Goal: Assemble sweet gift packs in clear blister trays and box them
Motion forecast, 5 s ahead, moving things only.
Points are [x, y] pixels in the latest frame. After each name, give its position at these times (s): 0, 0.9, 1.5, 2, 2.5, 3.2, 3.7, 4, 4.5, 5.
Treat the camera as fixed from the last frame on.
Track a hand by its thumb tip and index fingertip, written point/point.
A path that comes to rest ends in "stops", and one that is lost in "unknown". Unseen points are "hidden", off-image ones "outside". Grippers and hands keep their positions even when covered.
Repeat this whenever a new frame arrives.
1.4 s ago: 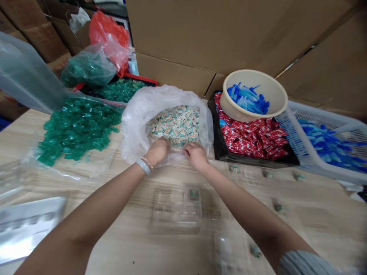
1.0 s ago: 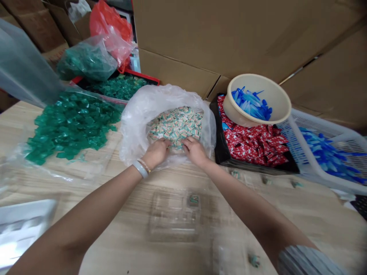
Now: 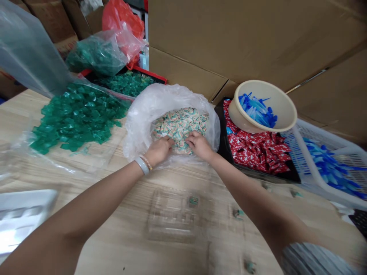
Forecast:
left hand: [171, 148]/[173, 146] [170, 148]/[173, 147] [171, 148]/[172, 147] [170, 148]/[172, 147] [172, 149]/[174, 147] [175, 151]/[178, 152] [168, 141]/[164, 139] [172, 144]/[168, 143] [173, 145]/[169, 144] [170, 143]/[167, 142]
right hand: [187, 141]/[184, 143] [184, 143]/[183, 145] [187, 146]/[187, 148] [184, 146]/[184, 148] [185, 148]/[182, 148] [189, 148]/[183, 147] [177, 148]/[178, 144] [174, 147]/[174, 148] [172, 149]/[173, 149] [173, 153]/[171, 148]

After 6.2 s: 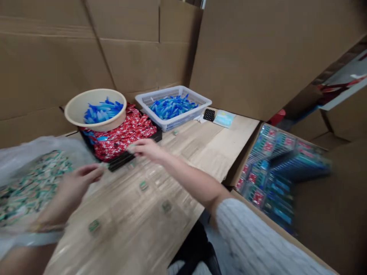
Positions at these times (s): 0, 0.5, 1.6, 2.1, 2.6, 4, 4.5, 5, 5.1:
small green-white sweet: [131, 149] [224, 141] [203, 159] [204, 159] stops
small green-white sweet: hidden [196, 140] hidden [191, 142] stops
right hand: [126, 150]/[130, 149] [228, 139]/[227, 140] [208, 157]/[207, 159] [209, 156]/[207, 156] [212, 155]/[210, 157] [186, 138]/[184, 139] outside outside [16, 172]/[17, 158]

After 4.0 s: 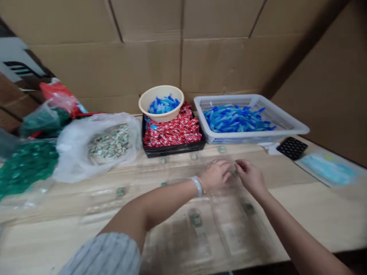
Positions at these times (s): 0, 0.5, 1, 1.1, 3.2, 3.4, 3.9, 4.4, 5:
red patterned packet: hidden hidden hidden hidden [189, 156] [187, 158] [184, 150] [181, 161] [181, 161]
red patterned packet: hidden hidden hidden hidden [233, 172] [230, 174] [218, 166] [223, 178] [223, 178]
red patterned packet: hidden hidden hidden hidden [229, 177] [226, 178] [213, 170] [182, 186] [182, 184]
red patterned packet: hidden hidden hidden hidden [237, 178] [233, 180] [221, 176] [234, 197] [253, 229]
red patterned packet: hidden hidden hidden hidden [190, 162] [188, 164] [181, 154] [182, 181] [183, 226]
left hand: [228, 172]/[230, 166] [80, 130]/[86, 129] [82, 112]/[96, 114] [87, 105]/[106, 111] [192, 163]/[191, 158] [190, 162]/[189, 157] [183, 155]/[183, 152] unknown
right hand: [235, 164]/[231, 163] [78, 131]/[81, 140] [93, 126]/[97, 125] [103, 129]/[107, 121] [235, 172]/[236, 173] [237, 172]/[237, 173] [220, 168]/[221, 165] [187, 178]/[189, 175] [262, 230]/[263, 233]

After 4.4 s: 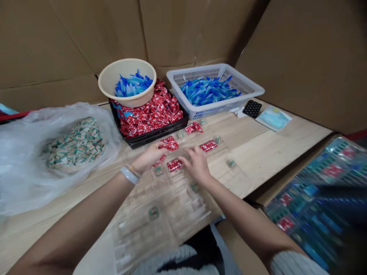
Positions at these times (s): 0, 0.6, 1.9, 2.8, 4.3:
red patterned packet: [220, 157] [236, 175] [222, 172] stops
red patterned packet: [174, 160] [185, 195] [178, 202] stops
red patterned packet: hidden hidden [157, 146] [132, 158] [132, 158]
right hand: [180, 155]/[180, 152] [244, 173]/[245, 175] [161, 143]/[159, 141] [153, 123]/[151, 115] unknown

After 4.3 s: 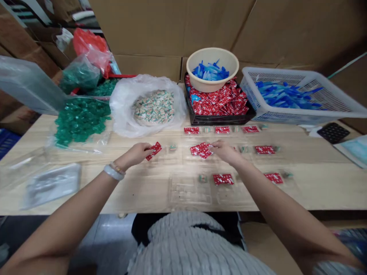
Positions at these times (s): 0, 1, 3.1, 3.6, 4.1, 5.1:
red patterned packet: [154, 150] [162, 151] hidden hidden hidden hidden
left hand: [156, 150]/[155, 153] [161, 149]/[164, 141] [276, 111]/[273, 108] unknown

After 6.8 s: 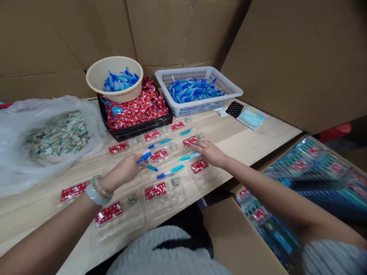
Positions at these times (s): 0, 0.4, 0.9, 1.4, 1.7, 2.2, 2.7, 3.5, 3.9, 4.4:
blue and teal pen: [170, 172] [170, 172] [170, 172] [170, 172] [170, 172] [170, 172] [170, 172] [169, 167] [169, 166] [172, 163]
blue and teal pen: hidden [222, 176] [213, 175] stops
blue and teal pen: [149, 167] [173, 202] [174, 204] stops
blue and teal pen: [144, 158] [162, 213] [167, 175] [167, 162] [171, 168] [122, 154] [123, 152] [122, 159] stops
blue and teal pen: hidden [163, 198] [164, 167] [167, 158] [172, 170] [182, 166] [174, 178] [137, 179] [136, 183] [128, 186]
left hand: [147, 164]/[147, 163] [165, 215]/[170, 207] [164, 182]/[167, 179] [160, 166]/[168, 155] [164, 168]/[168, 168] [124, 156]/[122, 154] [123, 151]/[128, 147] [124, 187]/[133, 180] [128, 191]/[134, 186] [162, 171]/[162, 173]
right hand: [202, 152]/[191, 146] [234, 175]/[225, 168] [228, 168]/[215, 160] [181, 172]/[181, 172] [182, 172]/[179, 170] [196, 163]/[194, 165] [188, 174]/[185, 176] [175, 168]/[172, 167] [173, 166]/[172, 165] [175, 160]/[179, 162]

